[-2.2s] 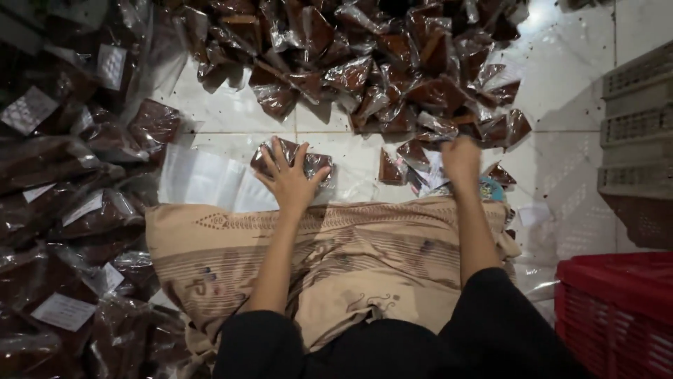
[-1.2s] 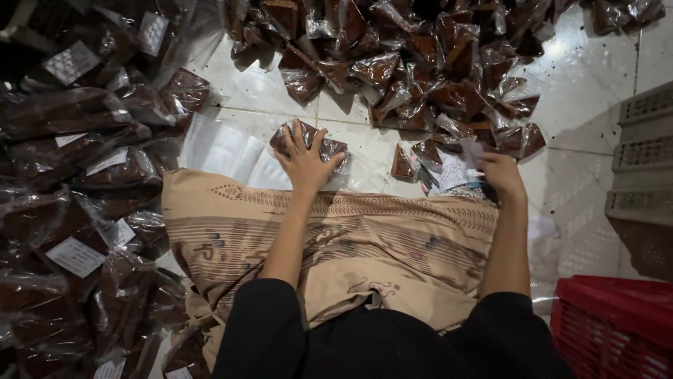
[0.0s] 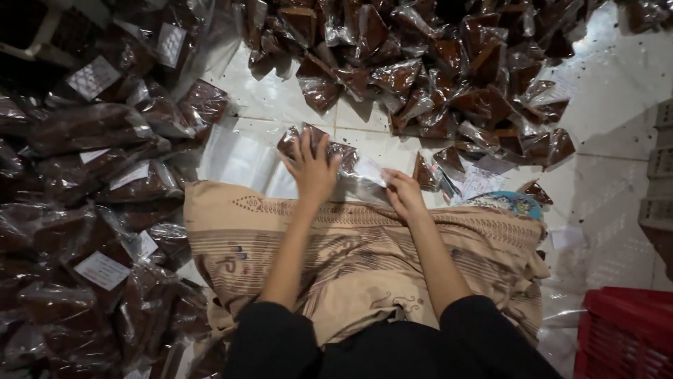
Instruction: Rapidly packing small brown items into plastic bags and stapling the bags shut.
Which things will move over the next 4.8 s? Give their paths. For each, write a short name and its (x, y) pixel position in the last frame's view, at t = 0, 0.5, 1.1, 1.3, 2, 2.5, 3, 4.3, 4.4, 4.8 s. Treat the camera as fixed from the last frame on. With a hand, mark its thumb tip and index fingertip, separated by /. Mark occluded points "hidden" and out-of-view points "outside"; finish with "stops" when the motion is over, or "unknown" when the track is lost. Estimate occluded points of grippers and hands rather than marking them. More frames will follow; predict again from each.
clear plastic bag of brown pieces: (320, 155) (327, 156) (319, 152) (318, 153) (305, 142) (313, 155) (317, 156) (387, 213) (386, 212) (385, 236)
white paper label: (370, 172) (347, 172) (332, 155) (326, 158) (316, 146) (323, 155) (328, 155) hidden hidden hidden
wrapped brown triangular piece: (397, 77) (397, 77) (397, 77) (387, 75) (375, 132) (361, 210) hidden hidden hidden hidden
left hand: (339, 154)/(327, 134) (385, 196)/(377, 193) (341, 161)/(324, 134) (336, 168)/(317, 137) (368, 165)/(359, 127) (349, 202)/(348, 201) (362, 204)/(360, 203) (380, 218)/(377, 199) (384, 220)/(382, 191) (386, 252)/(392, 220)
right hand: (385, 179)/(385, 170) (364, 175)/(364, 171) (345, 189)/(350, 197) (391, 88)/(394, 65) (358, 138)/(379, 125) (369, 226)/(355, 195) (360, 191)/(357, 187) (438, 202)/(424, 190) (410, 220)/(410, 201) (392, 230)/(402, 245)

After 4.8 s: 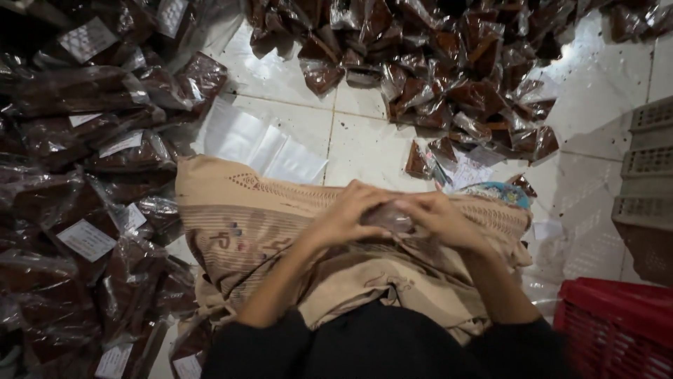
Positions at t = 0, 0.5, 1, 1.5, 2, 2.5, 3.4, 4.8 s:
clear plastic bag of brown pieces: (387, 219) (380, 216) (373, 210) (377, 207) (388, 203) (386, 201) hidden hidden
small stapler: (437, 171) (437, 171) (437, 171) (433, 162) (420, 163) (416, 176) (433, 158) (435, 169)
clear plastic bag of brown pieces: hidden hidden hidden hidden hidden hidden (292, 161) (303, 147)
wrapped brown triangular piece: (442, 149) (442, 149) (442, 149) (442, 149) hidden hidden hidden (369, 163)
left hand: (388, 235)/(394, 205) (383, 218)/(375, 211) (390, 219)/(374, 195) (386, 215)/(383, 202) (386, 192)/(384, 186) (401, 210)/(401, 179) (309, 185)/(300, 178) (339, 165)/(334, 166)
right hand: (396, 213)/(404, 228) (388, 215)/(418, 174) (378, 222)/(379, 213) (436, 170)/(438, 171) (450, 138)/(412, 156) (424, 164)/(421, 171) (406, 147)/(415, 146) (359, 177)/(376, 144)

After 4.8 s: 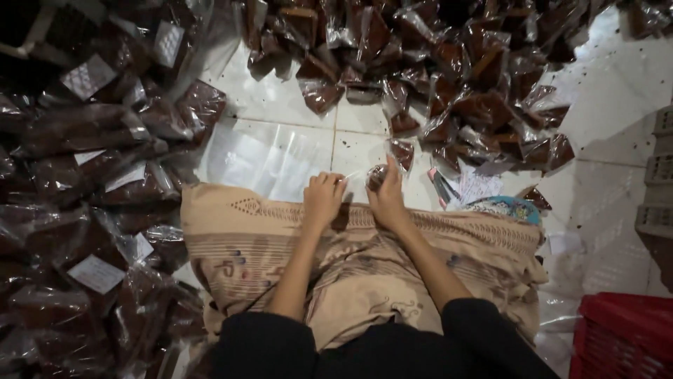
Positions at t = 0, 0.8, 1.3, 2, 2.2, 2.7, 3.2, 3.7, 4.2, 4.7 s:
clear plastic bag of brown pieces: (310, 163) (315, 159) (319, 174) (328, 172) (327, 180) (335, 179) (334, 174) (324, 165) (327, 157) (355, 163)
wrapped brown triangular piece: (402, 154) (402, 154) (400, 150) (390, 145) (381, 148) (384, 169) (372, 181) hidden hidden hidden
wrapped brown triangular piece: (377, 177) (359, 178) (339, 176) (348, 166) (331, 172) (346, 181) (345, 175) hidden hidden hidden
left hand: (346, 180)/(342, 181) (341, 190)/(341, 189) (363, 186)/(353, 181) (341, 163)/(339, 162) (327, 165)/(316, 166) (372, 186)/(342, 160) (378, 196)/(361, 168) (338, 190)/(337, 163) (333, 182)/(326, 176) (355, 154)/(338, 140)
right hand: (367, 191)/(384, 158) (363, 175)/(363, 170) (392, 161)/(397, 144) (373, 151)/(398, 140) (375, 164)/(373, 140) (372, 176)/(386, 152) (364, 193)/(377, 168) (355, 192)/(353, 185) (356, 195)/(352, 189) (387, 173)/(388, 172)

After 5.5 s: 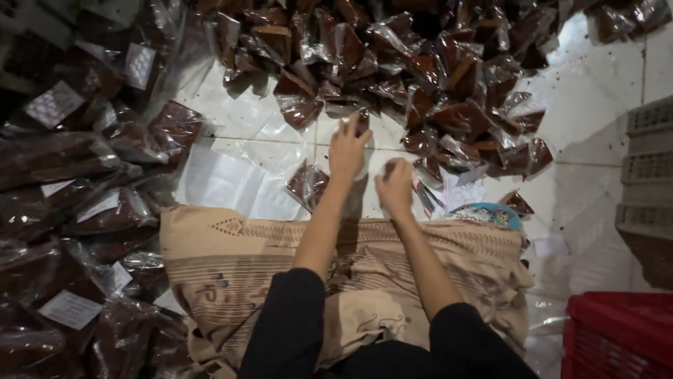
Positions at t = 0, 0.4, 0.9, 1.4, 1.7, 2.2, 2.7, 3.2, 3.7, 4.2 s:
clear plastic bag of brown pieces: (310, 185) (310, 185) (310, 185) (306, 180) (315, 187) (311, 182) (298, 192) (296, 193) (287, 181) (293, 183)
wrapped brown triangular piece: (360, 122) (346, 157) (356, 174) (334, 206) hidden hidden hidden hidden hidden hidden
wrapped brown triangular piece: (392, 169) (415, 158) (424, 177) (377, 177) (340, 205) hidden hidden hidden hidden hidden
wrapped brown triangular piece: (299, 105) (299, 105) (299, 105) (299, 105) (299, 105) (299, 105) (299, 105) (315, 134) (302, 195) hidden
wrapped brown triangular piece: hidden hidden hidden hidden hidden hidden (417, 116) (373, 155) (360, 184) (337, 205)
left hand: (358, 144)/(368, 134) (342, 159)/(336, 138) (345, 175)/(344, 156) (338, 201)/(333, 179) (335, 213)/(334, 210) (334, 203)/(333, 201) (329, 203)/(324, 192) (314, 151)/(308, 132) (320, 213)/(310, 181) (327, 223)/(335, 203)
right hand: (377, 179)/(391, 163) (425, 144)/(413, 147) (438, 159)/(420, 162) (364, 190)/(382, 160) (333, 222)/(335, 202) (344, 195)/(339, 196) (404, 125)/(405, 128) (358, 153)/(377, 143) (360, 202)/(360, 179) (344, 205)/(342, 193)

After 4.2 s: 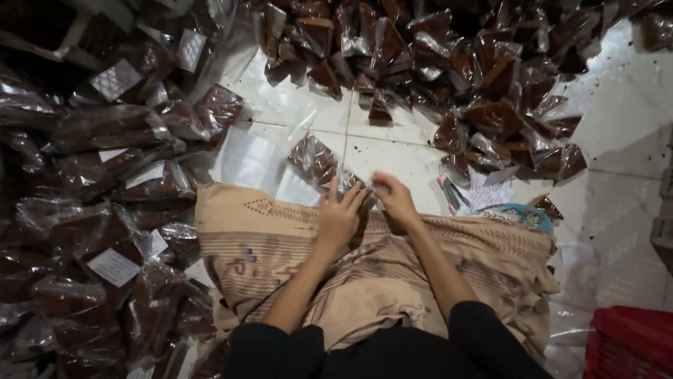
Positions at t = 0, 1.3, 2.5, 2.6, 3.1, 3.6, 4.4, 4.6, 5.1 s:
clear plastic bag of brown pieces: (324, 168) (326, 149) (360, 175) (357, 172) (348, 168) (352, 167) (334, 159) (326, 156) (318, 162)
white paper label: hidden hidden hidden hidden (503, 172) (520, 160) (523, 170) (479, 179) (380, 195)
left hand: (354, 209)/(365, 189) (334, 182)/(337, 184) (378, 167)/(349, 143) (378, 172)/(357, 146) (385, 178)/(370, 152) (386, 180)/(370, 153) (367, 175)/(352, 147) (357, 172)/(344, 144) (376, 203)/(372, 205)
right hand: (373, 194)/(372, 182) (370, 208)/(372, 214) (375, 199)/(380, 189) (372, 199)/(381, 186) (499, 177)/(525, 172) (503, 171)/(524, 160) (525, 168)/(530, 164) (473, 185)/(483, 175) (393, 199)/(397, 193)

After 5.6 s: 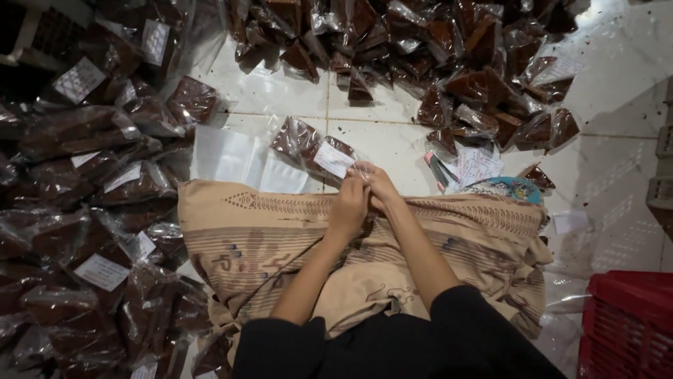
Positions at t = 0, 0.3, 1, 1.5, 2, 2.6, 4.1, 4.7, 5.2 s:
clear plastic bag of brown pieces: (316, 152) (320, 151) (322, 146) (312, 146) (305, 137) (308, 144) (320, 154) (369, 196) (379, 212)
white paper label: (333, 160) (341, 160) (331, 150) (329, 158) (317, 147) (321, 151) (332, 153) hidden hidden
wrapped brown triangular piece: (360, 89) (360, 89) (360, 89) (360, 89) (367, 95) (340, 179) hidden hidden hidden
wrapped brown triangular piece: (433, 108) (433, 108) (433, 108) (439, 104) (429, 113) (391, 156) (371, 183) hidden hidden
left hand: (368, 185)/(365, 185) (323, 141)/(317, 133) (316, 136)/(306, 120) (327, 144)/(323, 132) (370, 96)/(364, 92) (354, 193)/(350, 185) (366, 206)/(365, 182) (367, 201)/(365, 182) (374, 217)/(366, 208)
right hand: (351, 172)/(352, 165) (346, 172)/(348, 169) (333, 153)/(343, 170) (417, 105)/(420, 110) (414, 119)/(429, 114) (379, 170)/(388, 150) (376, 168)/(371, 176) (413, 181)/(430, 156) (400, 192)/(406, 214)

